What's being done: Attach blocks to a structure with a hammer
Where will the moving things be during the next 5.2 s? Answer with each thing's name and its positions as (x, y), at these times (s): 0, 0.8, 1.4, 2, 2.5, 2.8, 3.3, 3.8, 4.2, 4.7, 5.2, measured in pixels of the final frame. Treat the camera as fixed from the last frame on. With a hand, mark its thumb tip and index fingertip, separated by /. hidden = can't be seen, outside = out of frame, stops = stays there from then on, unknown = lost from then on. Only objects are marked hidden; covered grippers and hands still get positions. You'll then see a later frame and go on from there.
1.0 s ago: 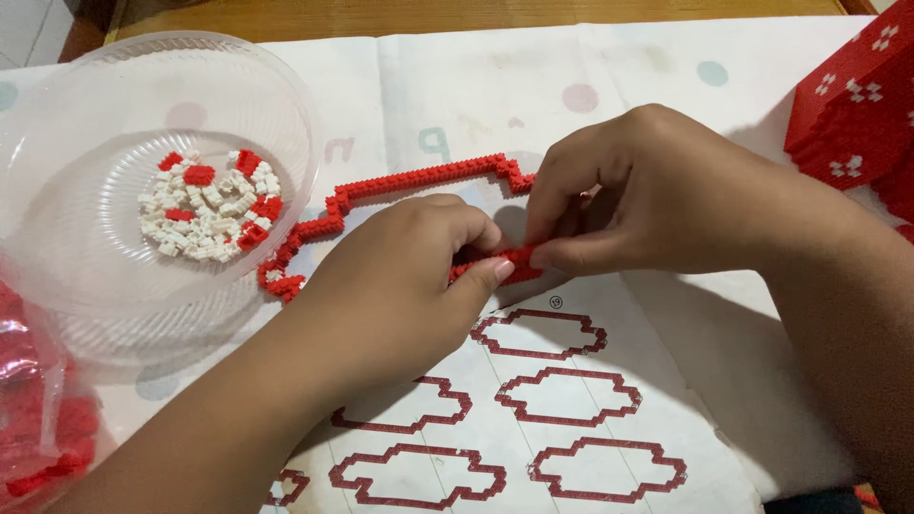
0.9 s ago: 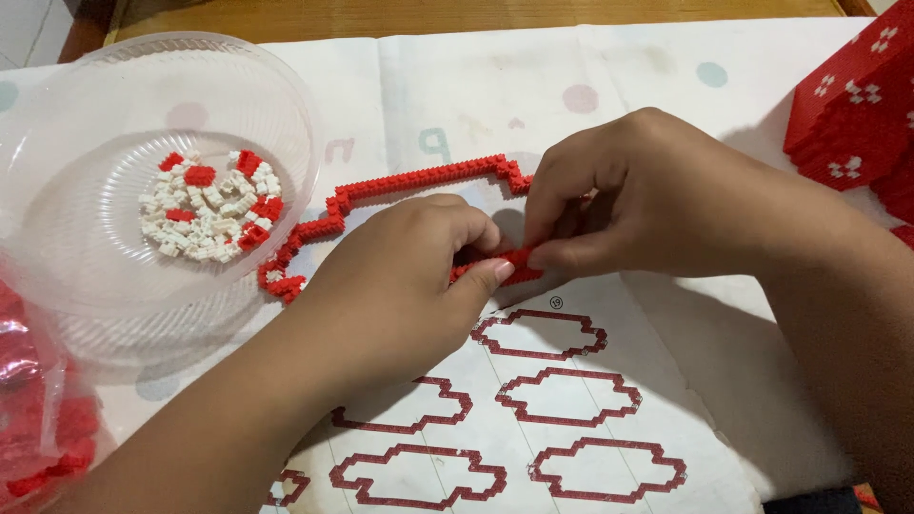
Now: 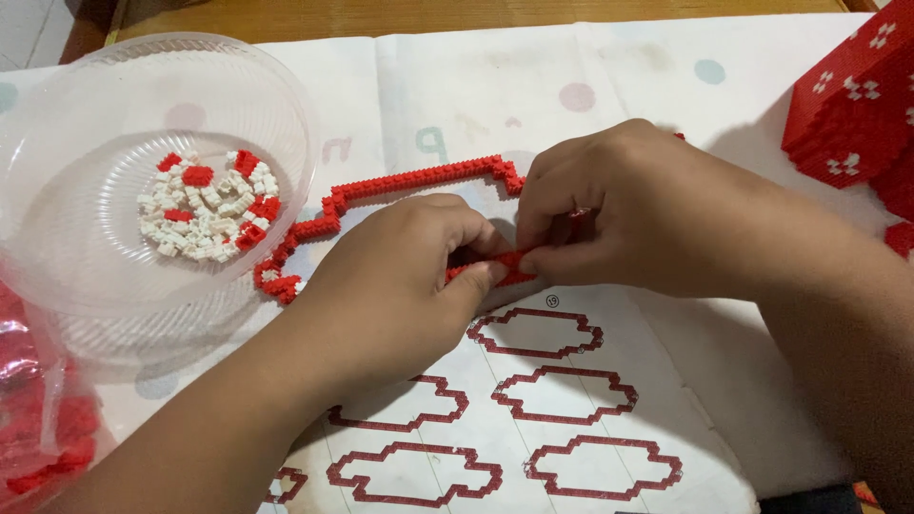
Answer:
red block frame structure: (454, 226) (454, 225) (458, 226) (454, 224) (447, 225) (447, 226) (474, 207) (505, 187) (512, 188) (548, 182) (539, 176)
left hand: (492, 269)/(500, 279) (497, 269)/(494, 283) (493, 287)/(509, 242) (494, 290)/(516, 246) (490, 285)/(503, 269) (487, 286)/(496, 273) (490, 301)/(510, 222) (464, 241)/(479, 187) (472, 249)/(487, 184) (451, 213)/(466, 172) (476, 228)/(483, 182)
right hand: (527, 268)/(533, 274) (532, 271)/(536, 271) (552, 260)/(527, 257) (556, 235)/(551, 232) (538, 257)/(539, 265) (535, 258)/(545, 265) (561, 252)/(543, 240) (616, 229)/(596, 190) (604, 217)/(608, 191) (682, 203)/(687, 185) (654, 192)/(662, 187)

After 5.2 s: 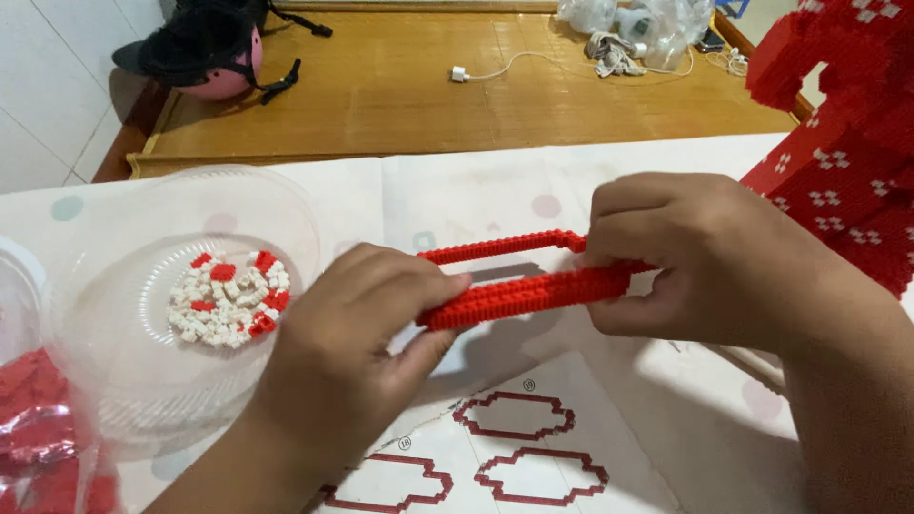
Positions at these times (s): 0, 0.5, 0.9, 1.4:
red block frame structure: (507, 277) (501, 298) (496, 303) (486, 292)
left hand: (459, 317)/(463, 284) (458, 358)/(449, 320) (476, 358)/(475, 318) (480, 374)/(479, 316)
right hand: (598, 288)/(602, 285) (535, 317)/(536, 290) (523, 329)/(523, 298) (562, 350)/(559, 324)

